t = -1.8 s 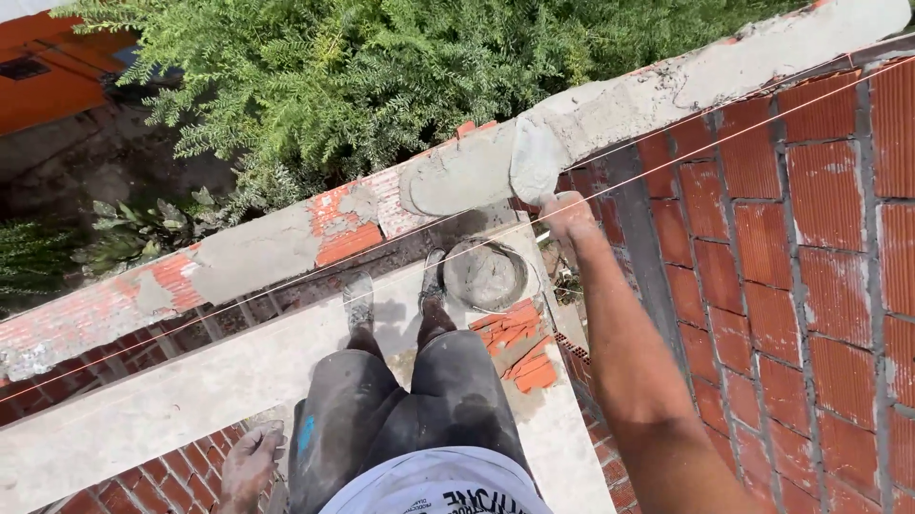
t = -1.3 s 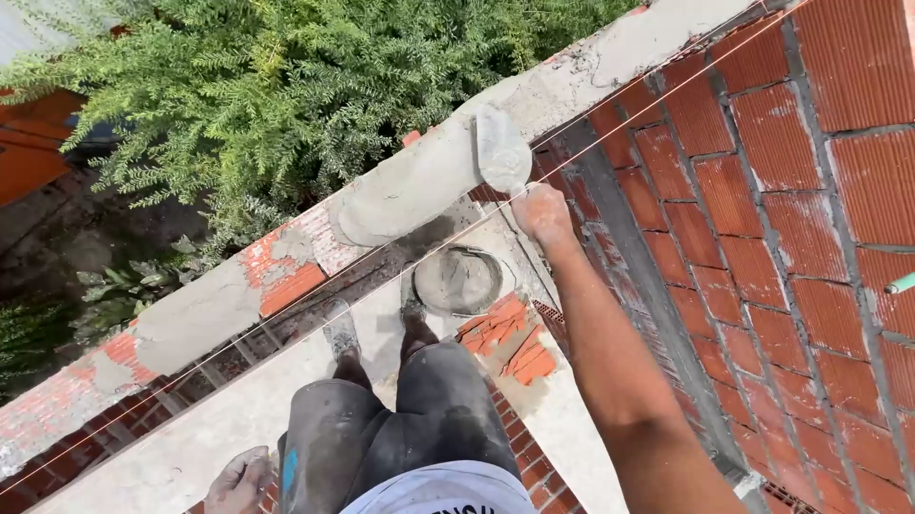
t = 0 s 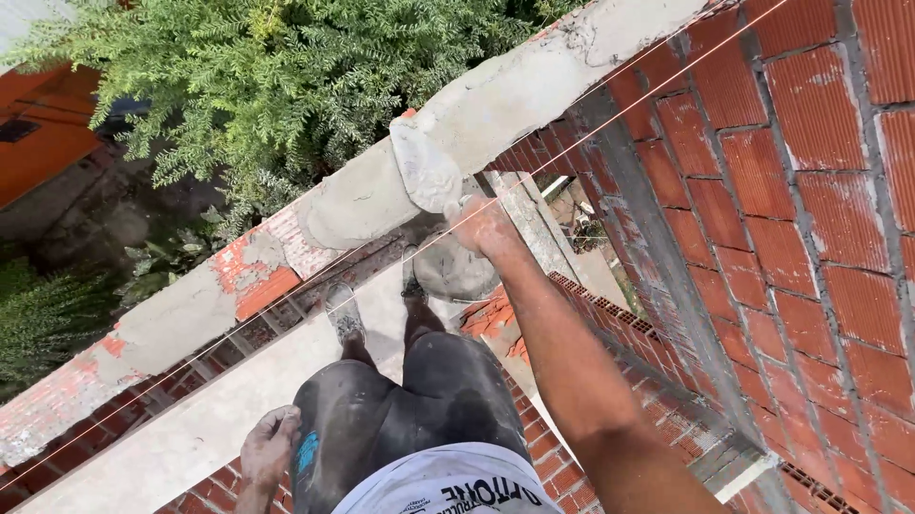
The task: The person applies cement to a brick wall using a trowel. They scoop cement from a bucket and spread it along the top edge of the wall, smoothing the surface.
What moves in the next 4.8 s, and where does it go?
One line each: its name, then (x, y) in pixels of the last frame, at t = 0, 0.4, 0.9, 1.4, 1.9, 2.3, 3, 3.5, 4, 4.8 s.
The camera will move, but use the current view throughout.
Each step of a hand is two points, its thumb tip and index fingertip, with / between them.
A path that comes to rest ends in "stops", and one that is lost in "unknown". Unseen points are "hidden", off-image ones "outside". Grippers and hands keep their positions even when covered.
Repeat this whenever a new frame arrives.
metal masonry trowel: (427, 170) (513, 153) (529, 183) (514, 149) (504, 139) (479, 151) (350, 250) (478, 292) (466, 269) (438, 170)
left hand: (293, 408)/(295, 409) (281, 342)/(259, 319) (254, 319)/(237, 321) (252, 325)/(226, 307) (235, 320)/(226, 317) (226, 327)/(226, 329) (233, 323)/(232, 317) (239, 333)/(225, 327) (245, 352)/(238, 353) (246, 424)/(249, 430)
right hand: (451, 200)/(459, 219) (514, 203)/(518, 218) (512, 222)/(495, 222) (509, 168)/(492, 172) (508, 158)/(493, 167) (481, 177)/(466, 182) (366, 283)/(362, 291) (457, 323)/(461, 330) (440, 317)/(441, 337) (455, 208)/(471, 228)

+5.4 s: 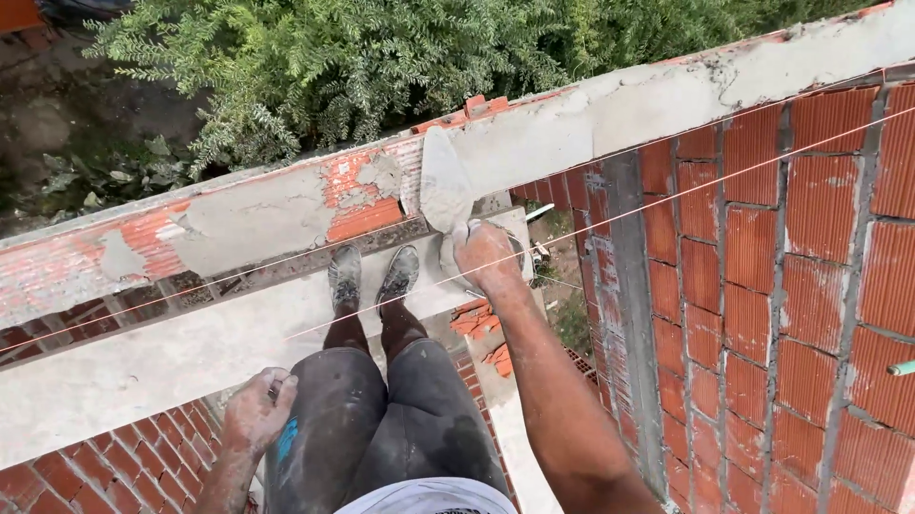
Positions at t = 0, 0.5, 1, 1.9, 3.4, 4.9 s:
metal masonry trowel: (445, 183) (565, 146) (438, 184) (439, 180) (521, 248) (488, 184)
left hand: (290, 378)/(289, 384) (281, 378)/(280, 382) (297, 369)/(297, 375) (304, 368)/(304, 377) (324, 254)/(303, 245) (325, 251)/(322, 258)
right hand: (459, 224)/(467, 248) (569, 183)/(573, 199) (455, 218)/(465, 247) (450, 224)/(454, 247) (511, 294)/(506, 308) (474, 213)/(459, 232)

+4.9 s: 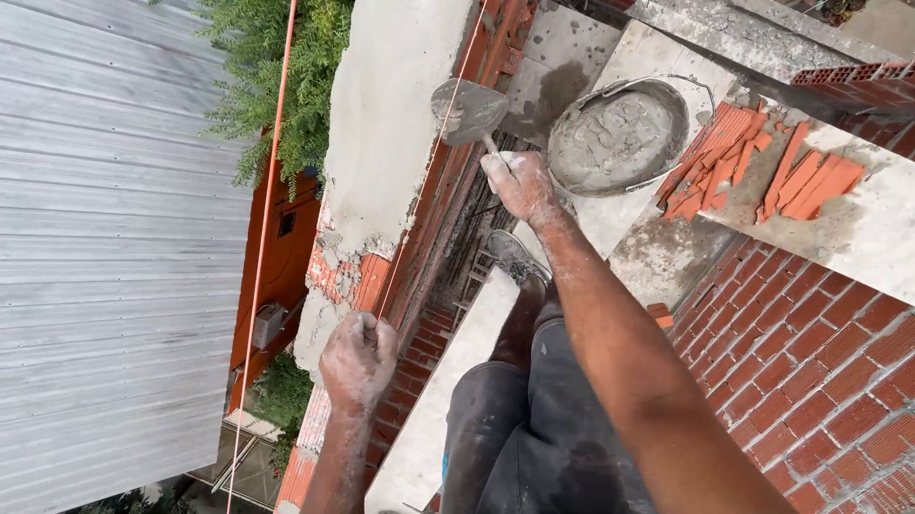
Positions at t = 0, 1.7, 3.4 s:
metal masonry trowel: (469, 113) (562, 176) outside
left hand: (376, 327)/(376, 337) (381, 321)/(379, 309) unknown
right hand: (483, 158)/(492, 189) (580, 254)/(596, 238) outside

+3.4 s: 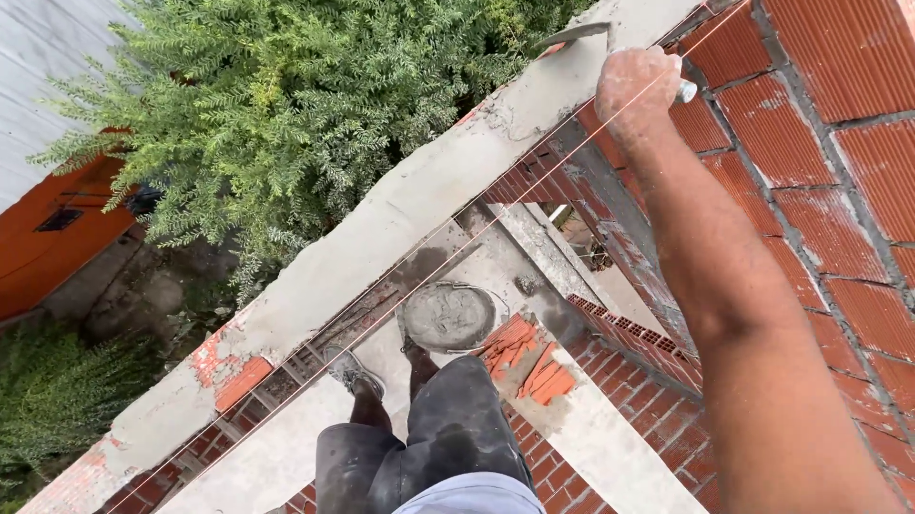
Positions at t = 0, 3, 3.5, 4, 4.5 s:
metal masonry trowel: (575, 36) (497, 174) (533, 140) (456, 196) (479, 171)
right hand: (614, 77)/(622, 80) (525, 201)/(533, 215) (555, 168)/(566, 180) (499, 236)/(496, 244) (503, 206)/(515, 222)

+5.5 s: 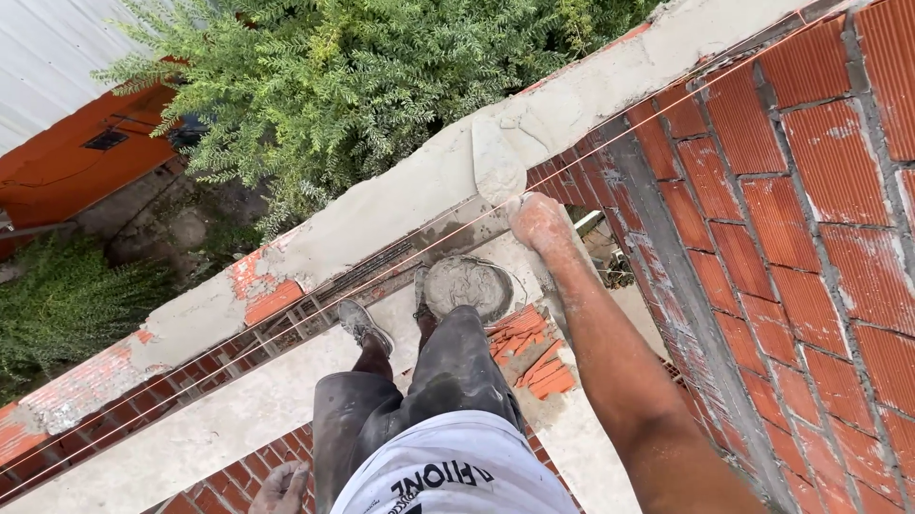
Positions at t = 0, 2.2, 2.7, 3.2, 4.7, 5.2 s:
metal masonry trowel: (496, 163) (649, 70) (727, 36) (518, 192) (637, 130) (605, 143)
right hand: (511, 200)/(520, 222) (672, 104)/(682, 124) (741, 70)/(735, 87) (539, 226)/(542, 263) (636, 139)/(614, 151) (604, 147)/(579, 158)

